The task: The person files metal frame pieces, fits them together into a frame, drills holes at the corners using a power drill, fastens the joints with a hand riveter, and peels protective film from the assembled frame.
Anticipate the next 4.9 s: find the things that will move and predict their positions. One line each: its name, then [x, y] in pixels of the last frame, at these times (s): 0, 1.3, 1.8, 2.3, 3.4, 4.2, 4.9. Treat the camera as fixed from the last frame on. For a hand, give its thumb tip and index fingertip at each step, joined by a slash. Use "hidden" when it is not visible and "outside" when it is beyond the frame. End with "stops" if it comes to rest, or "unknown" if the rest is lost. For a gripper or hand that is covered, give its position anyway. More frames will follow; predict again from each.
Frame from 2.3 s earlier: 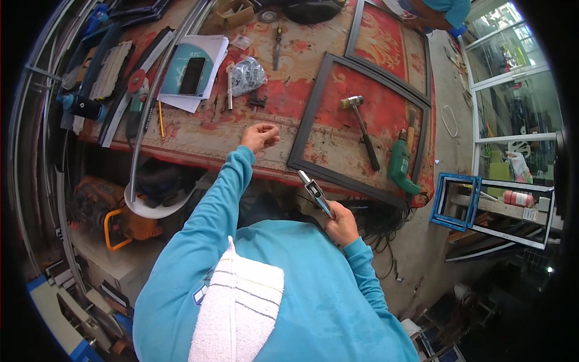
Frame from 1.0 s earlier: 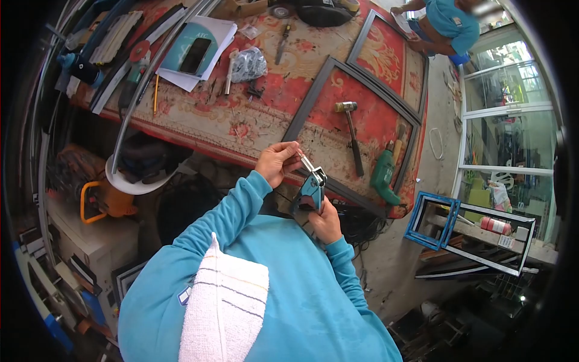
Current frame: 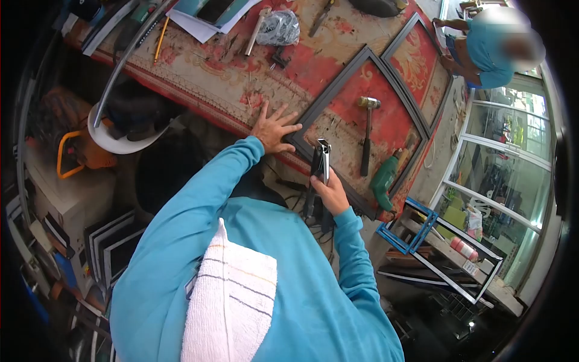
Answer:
hand riveter: [319, 174] [308, 163] [307, 161] [306, 156] [304, 159] [298, 155] [300, 155]
right hand: [312, 176]/[314, 174] [304, 157]/[308, 167] [303, 155]/[310, 164] [299, 156]/[308, 159] [290, 162]/[296, 155] [287, 167]/[294, 167] [287, 165]/[294, 165]

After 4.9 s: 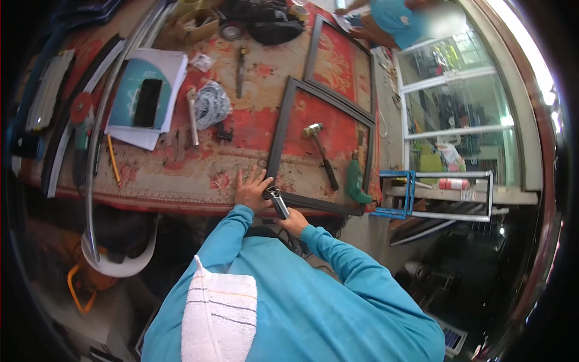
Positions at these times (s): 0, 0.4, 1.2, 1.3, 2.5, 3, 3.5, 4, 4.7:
hand riveter: [280, 207] [278, 205] [314, 210] [311, 199] [237, 159] [183, 165] [179, 149] [182, 156] [182, 156]
black-handled mallet: [323, 155] [323, 155] [323, 155] [323, 155] [289, 169] [214, 167] [199, 152] stops
green power drill: [356, 181] [356, 181] [356, 181] [356, 181] [356, 181] [356, 181] [356, 181] [356, 181] [381, 217]
left hand: [269, 200]/[272, 178] [270, 202]/[272, 177] [256, 201]/[253, 196] [254, 205]/[250, 203] [237, 180]/[223, 162] [188, 188]/[171, 172] [179, 161]/[171, 149] [243, 227]/[241, 221] [316, 216]/[327, 196]
right hand: [274, 219]/[278, 214] [273, 217]/[277, 216] [312, 224]/[317, 217] [311, 216]/[314, 204] [290, 191]/[289, 185] [225, 198]/[226, 185] [206, 169]/[211, 158] [346, 181]/[366, 174] [378, 222]/[385, 220]

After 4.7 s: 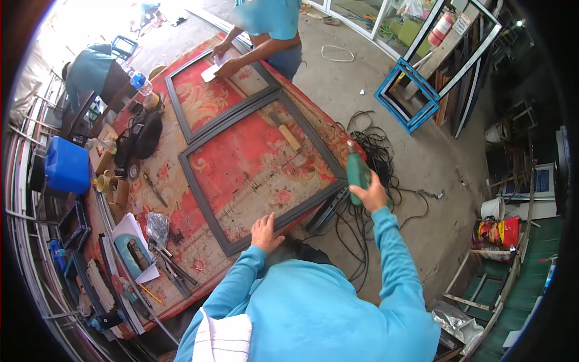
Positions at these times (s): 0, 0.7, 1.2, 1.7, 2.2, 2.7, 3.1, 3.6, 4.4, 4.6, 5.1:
green power drill: [357, 174] [368, 190] [322, 146] [321, 155] [324, 164] stops
dark metal frame with blue film: [260, 167] [254, 172] [182, 146] [161, 169] [204, 159] [201, 163] [184, 176] [185, 212] [190, 225] [192, 213] [184, 199]
left hand: [281, 235]/[274, 212] [270, 238]/[254, 224] [181, 259]/[175, 255] [164, 288]/[160, 279] [162, 260]/[159, 250] [82, 246]/[97, 228] [75, 260]/[88, 237] [86, 285]/[114, 266] [87, 294]/[109, 278] [92, 279]/[107, 269] [74, 258]/[91, 249]
right hand: [351, 188]/[369, 169] [361, 202]/[382, 185] [309, 156]/[333, 143] [314, 136]/[321, 128] [356, 33]/[320, 32] [330, 44]/[307, 50] [311, 58]/[322, 25] [120, 301]/[103, 274] [125, 296]/[116, 276] [120, 286]/[113, 263] [101, 266]/[89, 237]

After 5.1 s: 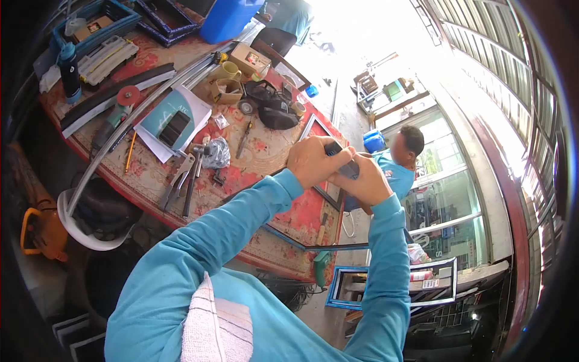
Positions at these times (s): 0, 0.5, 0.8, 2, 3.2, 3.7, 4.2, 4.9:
dark metal frame with blue film: [326, 208] [327, 206] [325, 202] [327, 195] [335, 200] [331, 204] [334, 207] [334, 211]
left hand: [351, 153]/[336, 160] [352, 147]/[337, 153] [331, 130]/[338, 138] [330, 120]/[331, 137] [353, 134]/[333, 140] [352, 132]/[336, 143] [338, 130]/[336, 150] [345, 142]/[329, 148]
right hand: [332, 176]/[341, 158] [332, 177]/[340, 165] [335, 168]/[341, 165] [338, 150]/[346, 145] [338, 156]/[344, 140] [338, 157]/[344, 141] [336, 160]/[345, 152] [333, 164]/[345, 154]

